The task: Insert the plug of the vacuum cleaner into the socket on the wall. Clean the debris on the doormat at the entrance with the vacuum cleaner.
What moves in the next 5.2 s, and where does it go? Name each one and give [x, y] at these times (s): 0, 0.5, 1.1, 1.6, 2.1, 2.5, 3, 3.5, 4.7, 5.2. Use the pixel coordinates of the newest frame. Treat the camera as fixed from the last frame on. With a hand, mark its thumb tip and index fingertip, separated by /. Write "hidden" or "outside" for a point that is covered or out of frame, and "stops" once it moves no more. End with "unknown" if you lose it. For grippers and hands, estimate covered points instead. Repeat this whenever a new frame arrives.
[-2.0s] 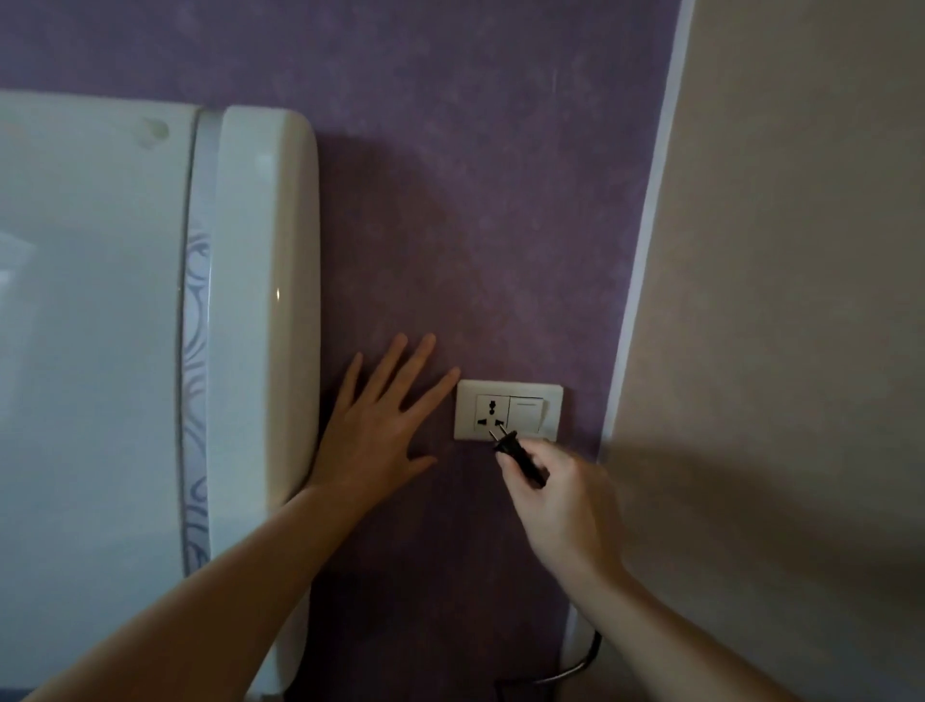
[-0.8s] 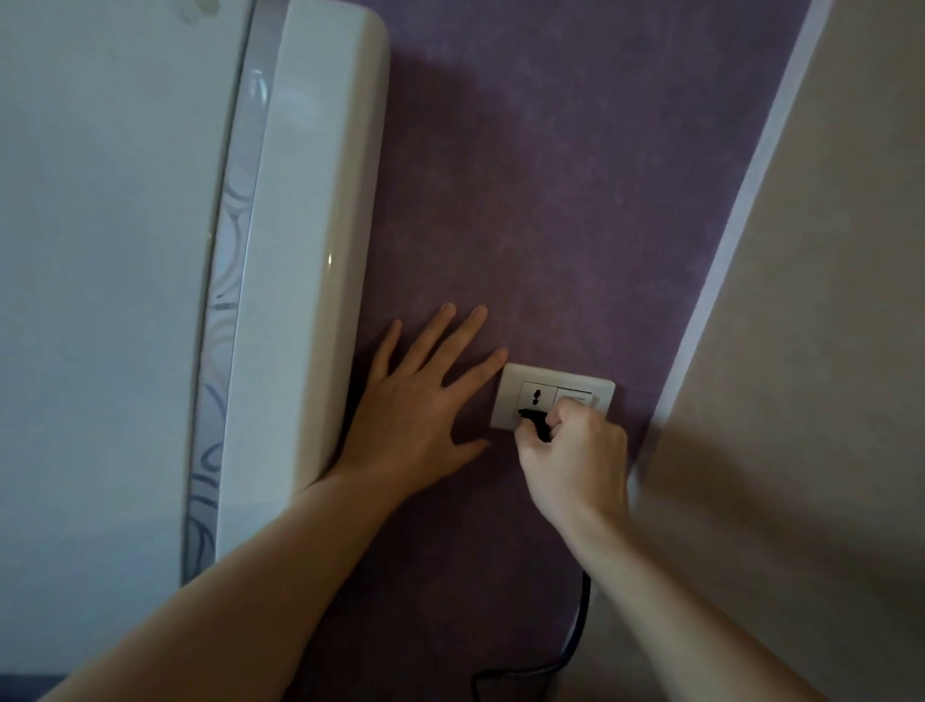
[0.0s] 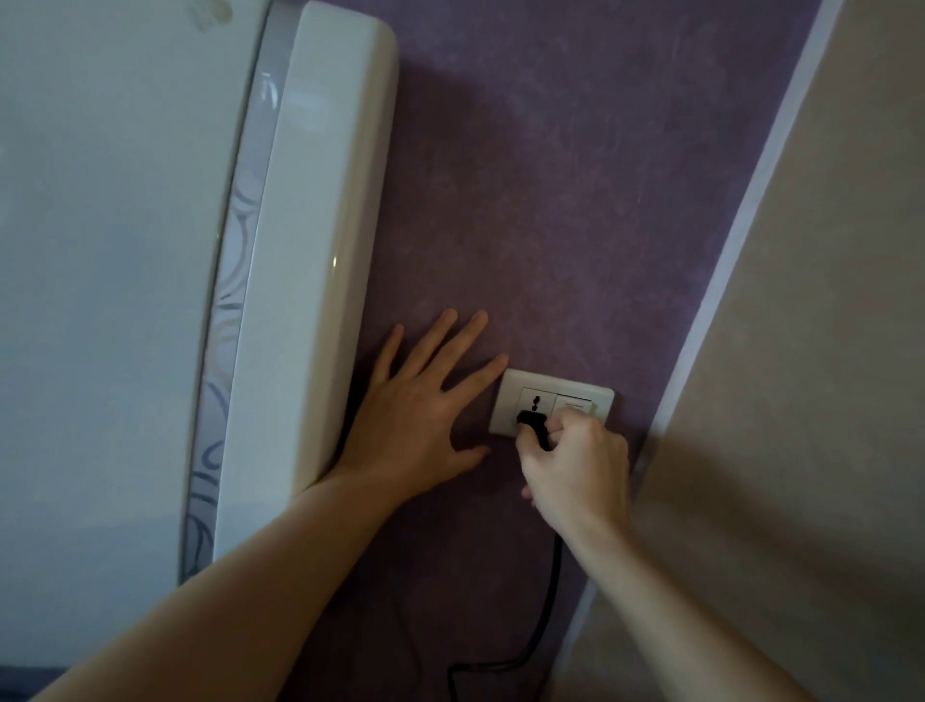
left hand: [484, 447]/[497, 353] [479, 451]/[495, 353] [688, 610]/[676, 517] outside outside outside outside outside unknown
right hand: [522, 419]/[537, 449] [521, 418]/[533, 445] [725, 572]/[724, 545] outside outside outside outside outside unknown

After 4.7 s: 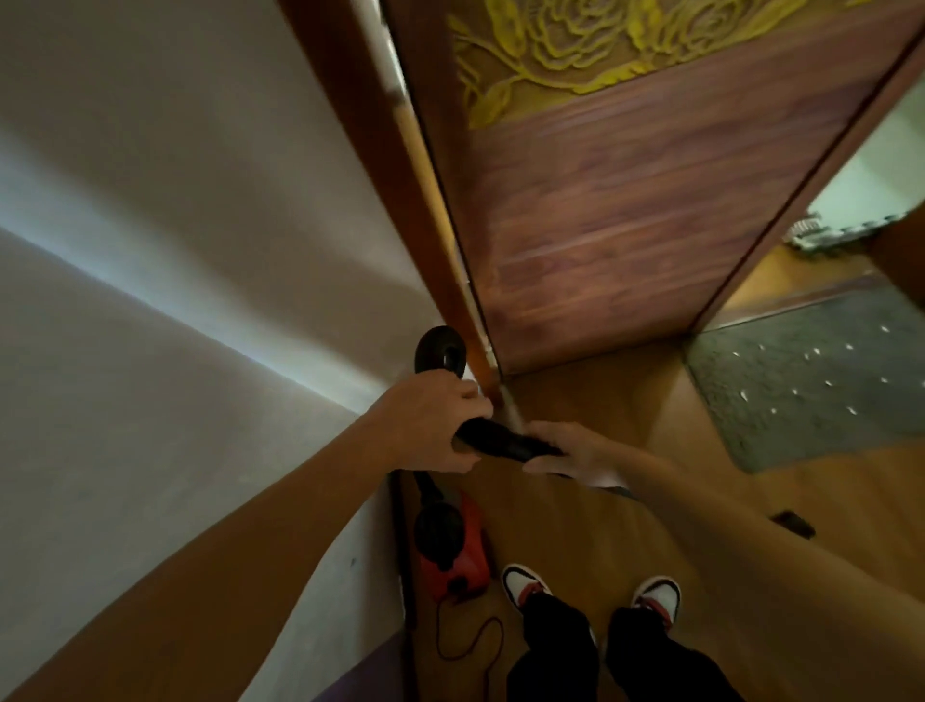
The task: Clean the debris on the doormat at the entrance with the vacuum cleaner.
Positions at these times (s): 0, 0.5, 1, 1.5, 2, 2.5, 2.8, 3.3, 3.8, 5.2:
black vacuum wand with floor nozzle: [556, 456] [762, 471] [754, 485] [682, 518] [667, 517] [654, 530] [655, 531] [653, 522] [632, 534] [638, 533]
left hand: [477, 456]/[479, 428] [694, 494]/[673, 491] [715, 512]/[709, 516] [646, 569]/[649, 555] [660, 608]/[645, 614] [640, 617]/[635, 619] [623, 595]/[619, 594] [566, 597]/[559, 585] [498, 618]/[470, 591] [496, 623]/[466, 586]
right hand: [521, 468]/[512, 453] [695, 484]/[679, 470] [754, 485]/[752, 458] [682, 494]/[699, 515] [644, 535]/[676, 526] [630, 549]/[638, 546] [628, 553]/[637, 553] [617, 575]/[624, 574] [589, 585]/[595, 584] [586, 591]/[593, 589]

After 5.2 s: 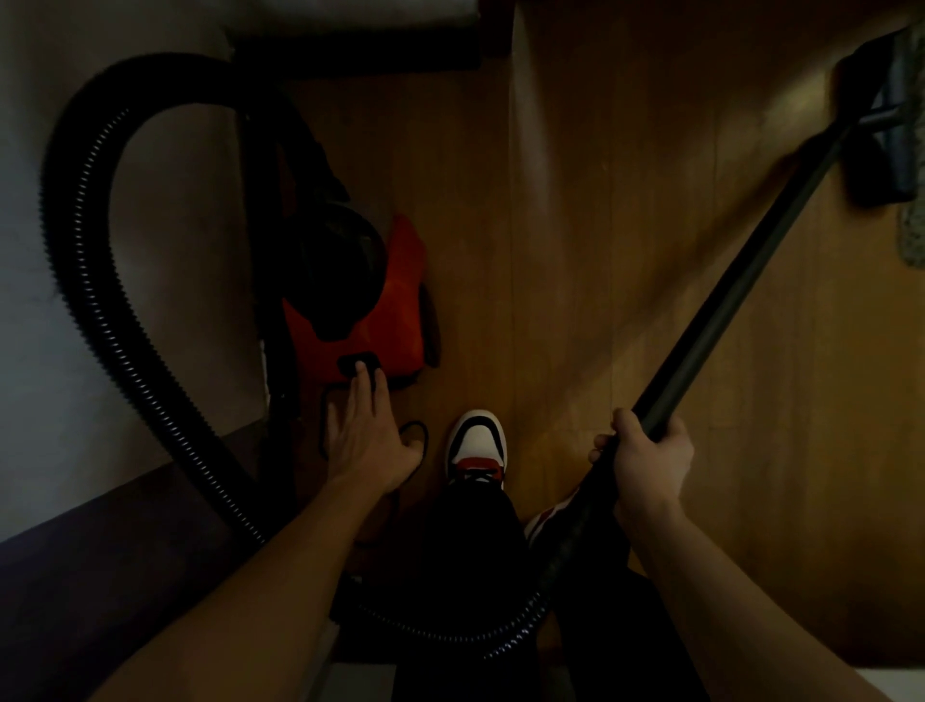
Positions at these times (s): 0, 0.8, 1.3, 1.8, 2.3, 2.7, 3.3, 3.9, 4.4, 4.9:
black vacuum wand with floor nozzle: [708, 326] outside outside outside outside outside outside outside outside outside
left hand: [424, 434]/[375, 367] [803, 533]/[760, 468] outside outside outside outside outside outside outside outside
right hand: [621, 411]/[632, 408] [795, 345]/[799, 351] outside outside outside outside outside outside [921, 196]/[907, 213] outside

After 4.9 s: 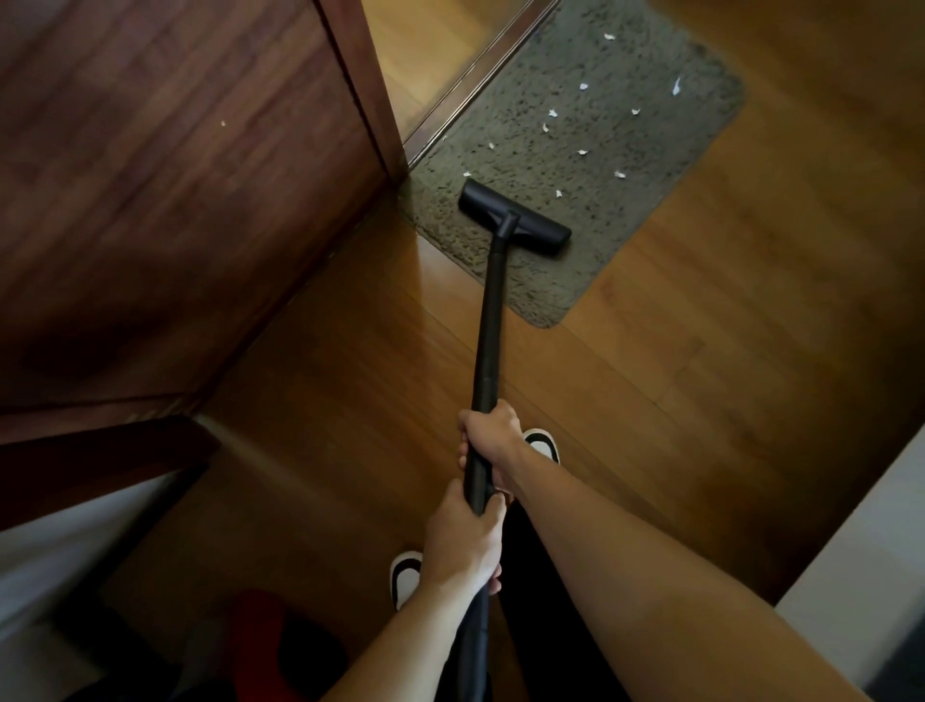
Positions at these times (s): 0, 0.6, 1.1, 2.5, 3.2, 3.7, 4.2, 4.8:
black vacuum wand with floor nozzle: [487, 371] [502, 348] [446, 412] [460, 312] [420, 401] [418, 402] [456, 304] [475, 289]
left hand: [498, 492]/[491, 493] [518, 468]/[514, 474] [457, 549]/[450, 551] [480, 430]/[474, 409] [429, 541]/[428, 529] [433, 535]/[429, 523] [477, 422]/[473, 403] [493, 406]/[494, 397]
right hand: [459, 426]/[470, 414] [477, 398]/[487, 391] [420, 472]/[439, 455] [444, 364]/[460, 353] [394, 470]/[420, 443] [399, 467]/[413, 437] [443, 367]/[451, 340] [458, 355]/[470, 330]

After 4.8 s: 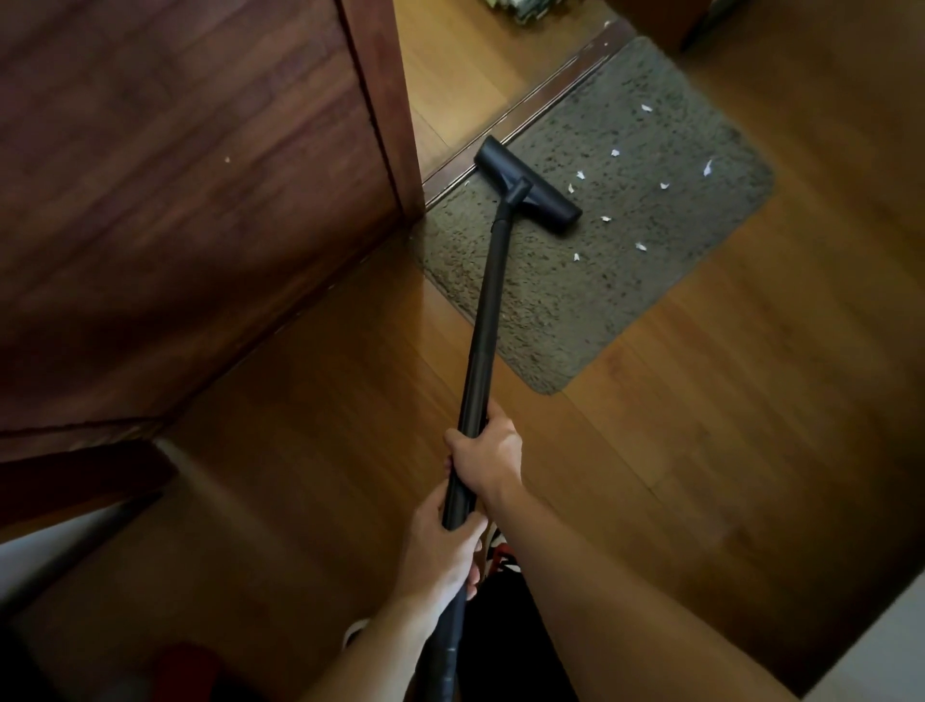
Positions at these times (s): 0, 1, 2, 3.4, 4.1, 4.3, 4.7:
black vacuum wand with floor nozzle: [480, 368] [446, 517] [555, 416] [508, 526] [626, 407] [637, 394] [609, 419]
left hand: [483, 509]/[486, 499] outside/[424, 675] [543, 563]/[543, 567] [467, 699]/[472, 687] [618, 545]/[617, 546] [630, 530]/[628, 531] [596, 574]/[596, 578]
right hand: [452, 435]/[468, 406] [407, 583]/[430, 549] [515, 469]/[531, 452] [462, 577]/[483, 562] [582, 450]/[597, 439] [591, 437]/[609, 427] [564, 473]/[583, 460]

